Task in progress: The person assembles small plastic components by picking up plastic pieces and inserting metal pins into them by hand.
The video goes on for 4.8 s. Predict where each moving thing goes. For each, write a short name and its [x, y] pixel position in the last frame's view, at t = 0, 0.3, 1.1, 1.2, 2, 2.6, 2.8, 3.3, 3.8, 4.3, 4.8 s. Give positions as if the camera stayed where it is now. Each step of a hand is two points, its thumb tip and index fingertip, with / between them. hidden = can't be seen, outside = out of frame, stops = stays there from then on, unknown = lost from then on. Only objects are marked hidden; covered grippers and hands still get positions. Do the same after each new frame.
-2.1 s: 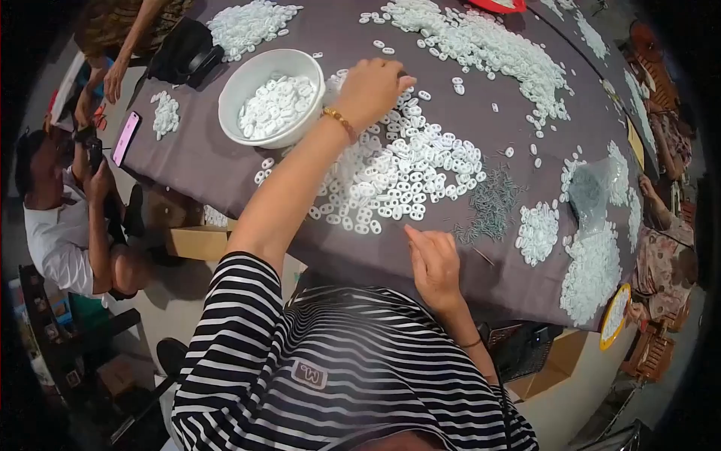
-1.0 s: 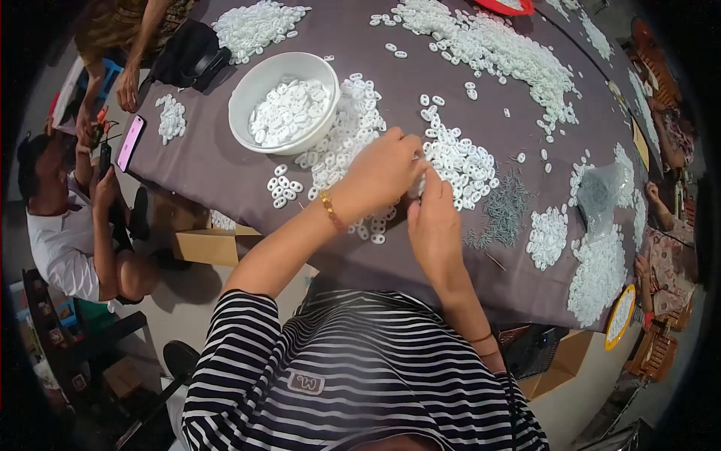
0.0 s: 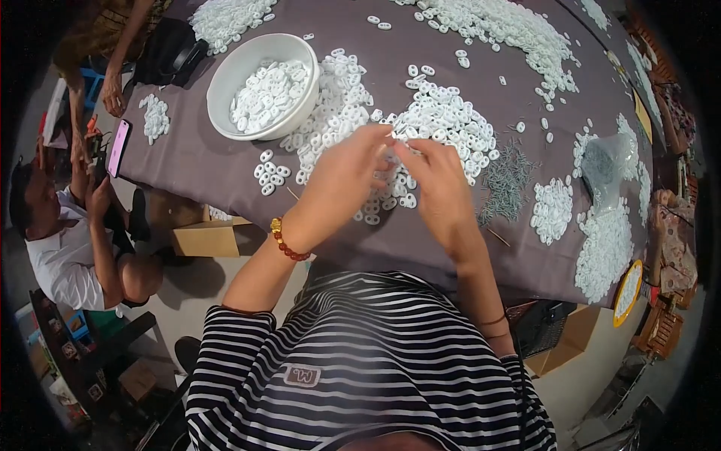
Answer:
white oval plastic piece: hidden hidden hidden hidden hidden hidden hidden [432, 235] [438, 227] [436, 219] [436, 218]
left hand: [383, 155]/[388, 135] [359, 150]/[365, 137] [407, 182]/[415, 173] [410, 177]/[420, 170] [417, 176]/[427, 168] [431, 254]/[432, 250] [427, 242]/[430, 241] [426, 228]/[432, 228] [429, 225]/[436, 218] [429, 219]/[436, 215] [431, 220]/[433, 217]
right hand: [427, 173]/[405, 146] [430, 192]/[406, 167] [442, 217]/[439, 197] [451, 219]/[449, 202] [457, 214]/[459, 202] [455, 201]/[462, 198] [454, 200]/[463, 201] [459, 204]/[466, 205] [455, 230]/[454, 223] [454, 229]/[458, 210] [450, 225]/[455, 205]

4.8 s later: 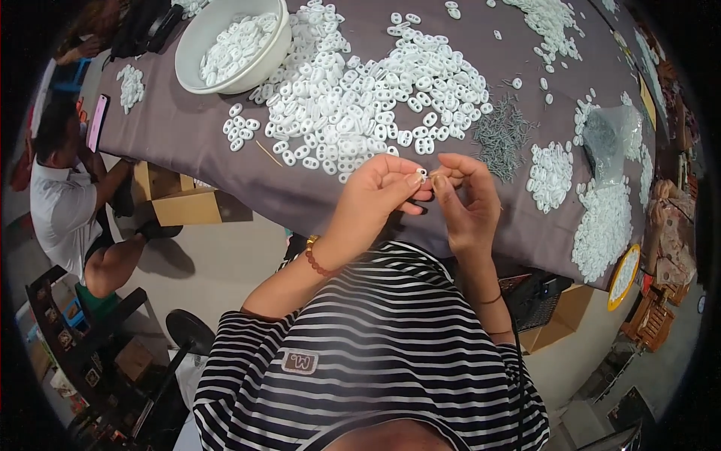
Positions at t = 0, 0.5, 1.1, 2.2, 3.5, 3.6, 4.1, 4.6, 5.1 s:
white oval plastic piece: [420, 174] [419, 174] [419, 174] [402, 174] [399, 164] [397, 164] [400, 166] [408, 173] [407, 173]
small metal pin: [428, 176] [426, 174] [425, 175] [410, 173] [408, 163] [406, 163] [408, 164] [417, 172] [415, 171]
white oval plastic piece: [425, 145] [425, 145] [425, 145] [423, 149] [444, 170] [439, 169] [436, 170] [430, 165] [425, 163]
left hand: [415, 175]/[417, 172] [412, 176]/[415, 173] [413, 176]/[415, 172] [399, 179]/[405, 167] [398, 168]/[402, 158] [396, 169]/[401, 159] [400, 169]/[402, 161] [407, 176]/[407, 170] [409, 178]/[407, 169]
right hand: [436, 182]/[442, 159] [431, 181]/[436, 161] [435, 176]/[438, 157] [431, 154]/[434, 145] [453, 164]/[435, 162] [456, 168]/[440, 169] [443, 164]/[435, 156] [439, 166]/[433, 157] [436, 165]/[431, 159]

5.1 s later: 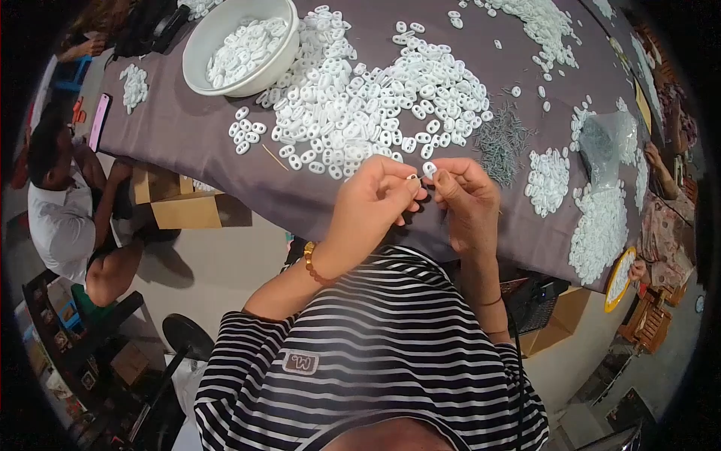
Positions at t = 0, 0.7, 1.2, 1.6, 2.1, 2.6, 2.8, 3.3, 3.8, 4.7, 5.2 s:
white oval plastic piece: [411, 178] [413, 178] [418, 179] [421, 178] [419, 174] [417, 180] [415, 182] [233, 79] hidden hidden hidden
white oval plastic piece: [429, 169] [423, 172] [422, 171] [424, 173] [422, 172] [420, 179] [417, 182] [233, 79] hidden hidden hidden
white oval plastic piece: [427, 151] [427, 151] [427, 151] [427, 151] [427, 151] [427, 151] [427, 151] [427, 151] [426, 151] [424, 151] [421, 170]
left hand: [413, 183]/[411, 175] [414, 179]/[412, 175] [407, 176]/[413, 174] [411, 177]/[421, 165] [409, 178]/[418, 161] [411, 184]/[417, 166] [409, 184]/[414, 169] [250, 62]/[247, 50] [389, 172]/[398, 161] [390, 167]/[399, 152] [409, 167]/[402, 170]
right hand: [439, 171]/[433, 165] [432, 176]/[427, 166] [420, 191]/[425, 163] [421, 189]/[428, 164] [426, 188]/[431, 163] [425, 191]/[428, 168] [424, 190]/[426, 171] [438, 183]/[440, 159] [422, 160]/[419, 141] [426, 158]/[427, 147] [426, 168]/[424, 159]

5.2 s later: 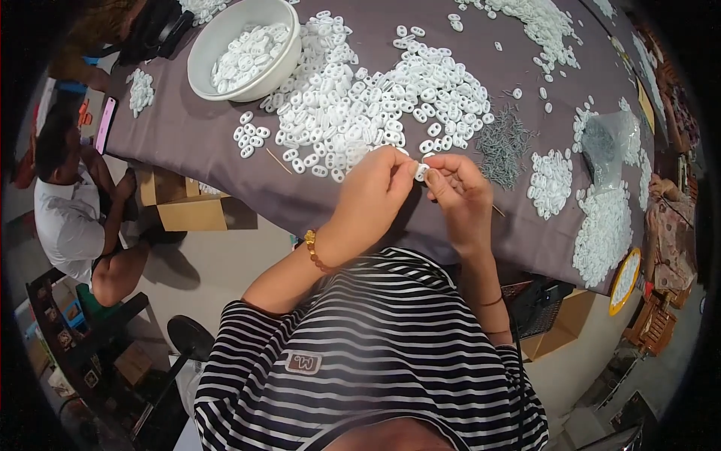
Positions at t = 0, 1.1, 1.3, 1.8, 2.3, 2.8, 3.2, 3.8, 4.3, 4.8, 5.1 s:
left hand: [410, 170]/[404, 173] [412, 171]/[421, 159] [412, 172]/[421, 160] [414, 179]/[420, 167] [414, 173]/[423, 161] [415, 177]/[424, 167] [415, 178]/[421, 169] [246, 68]/[246, 50] [388, 171]/[401, 163] [411, 197]/[416, 186] [414, 204]/[417, 194]
right hand: [428, 171]/[425, 162] [422, 185]/[428, 161] [422, 184]/[427, 162] [427, 185]/[432, 168] [427, 184]/[433, 166] [427, 186]/[433, 173] [428, 185]/[435, 166] [452, 179]/[451, 160] [474, 186]/[480, 169] [461, 192]/[467, 182] [450, 184]/[455, 176]

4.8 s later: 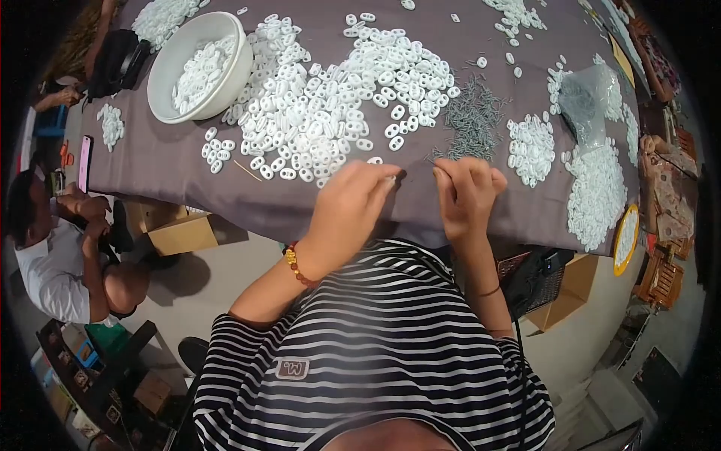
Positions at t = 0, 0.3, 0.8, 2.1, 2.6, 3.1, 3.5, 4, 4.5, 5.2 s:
white oval plastic piece: [391, 178] [393, 188] [397, 180] [394, 178] [389, 182] [352, 170] [351, 158] [354, 143] [369, 144] [372, 146]
small metal pin: [431, 162] [427, 165] [419, 170] [398, 174] [390, 179] [359, 166] [363, 159] [369, 149] [376, 139] [378, 140]
white oval plastic piece: [374, 161] [374, 161] [374, 161] [374, 161] [374, 161] [381, 151] [387, 143] [395, 133] stops
left hand: [384, 185]/[387, 173] [389, 192]/[391, 181] [389, 180]/[395, 171] [384, 177]/[390, 168] [378, 183]/[385, 174] [341, 169]/[348, 161] [338, 158]/[346, 148] [342, 144]/[351, 134] [359, 140]/[366, 135] [361, 144]/[368, 136]
right hand: [438, 172]/[440, 161] [425, 165]/[429, 156] [423, 171]/[427, 166] [410, 174]/[410, 177] [401, 180]/[402, 184] [374, 154]/[374, 147] [370, 157]/[372, 156] [402, 131]/[390, 121] [411, 136]/[401, 129] [407, 138]/[394, 128]

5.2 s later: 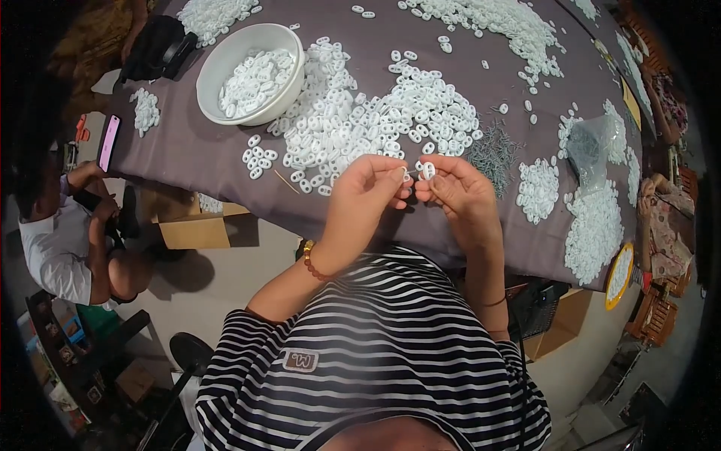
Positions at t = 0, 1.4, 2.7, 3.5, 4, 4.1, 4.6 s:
white oval plastic piece: [406, 176] [413, 178] [414, 175] [419, 172] stops
left hand: [397, 173]/[402, 167] [406, 178]/[407, 172] [407, 174]/[408, 167] [407, 169]/[412, 170] [407, 167]/[411, 168] [405, 167]/[409, 168] [411, 170]/[416, 157]
right hand: [436, 173]/[425, 162] [427, 174]/[422, 166] [431, 172]/[425, 160] [423, 182]/[426, 159] [426, 179]/[430, 159] [424, 182]/[429, 160] [422, 183]/[425, 161]

